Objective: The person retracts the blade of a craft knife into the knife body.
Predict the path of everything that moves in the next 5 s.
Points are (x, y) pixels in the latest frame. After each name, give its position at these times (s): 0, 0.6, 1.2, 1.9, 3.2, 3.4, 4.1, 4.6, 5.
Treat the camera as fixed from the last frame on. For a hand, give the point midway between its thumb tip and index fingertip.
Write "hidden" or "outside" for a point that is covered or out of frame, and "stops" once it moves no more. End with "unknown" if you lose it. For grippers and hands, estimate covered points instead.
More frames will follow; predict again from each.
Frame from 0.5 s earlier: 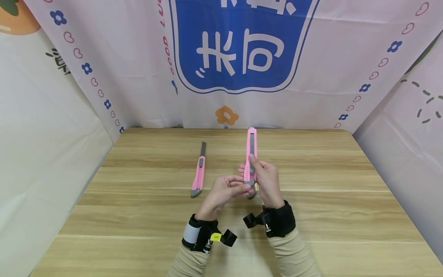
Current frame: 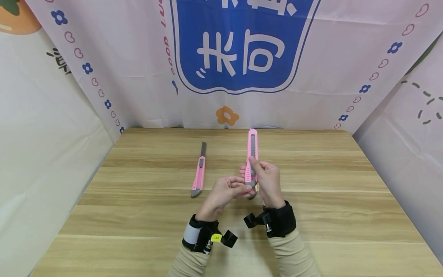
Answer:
pink craft knife: (252, 158) (251, 158) (250, 158) (250, 158) (247, 158) (244, 158) (236, 159) (226, 169) (225, 175)
left hand: (244, 186) (243, 185) (243, 184) (243, 184) (241, 172) (238, 172) (231, 175) (222, 182) (220, 187)
right hand: (242, 159) (241, 160) (240, 160) (240, 161) (236, 162) (234, 163) (247, 157) (258, 153) (261, 152)

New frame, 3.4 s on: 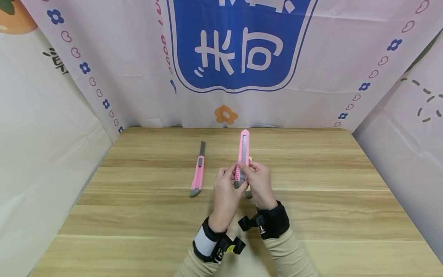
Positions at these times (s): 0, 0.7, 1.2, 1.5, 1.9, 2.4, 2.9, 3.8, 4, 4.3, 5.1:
pink craft knife: (243, 158) (232, 160) (222, 170) (221, 176) stops
left hand: (237, 172) (229, 174) (220, 181) (218, 186) (217, 187) (217, 186) (218, 188) (196, 177) (193, 183) stops
right hand: (233, 162) (246, 156) (256, 152) (259, 152) (258, 152) stops

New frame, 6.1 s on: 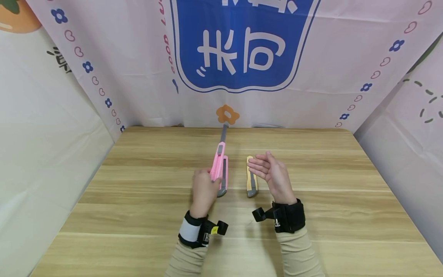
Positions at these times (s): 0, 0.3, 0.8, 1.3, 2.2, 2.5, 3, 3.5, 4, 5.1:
pink craft knife: (219, 158) (230, 157) (247, 159) (252, 160) (255, 161) (255, 161) (261, 165) stops
left hand: (211, 174) (221, 174) (236, 177) (240, 180) (242, 184) (241, 186) (242, 192) stops
right hand: (255, 154) (251, 155) (245, 158) (245, 158) (248, 155) (248, 156) (256, 150) stops

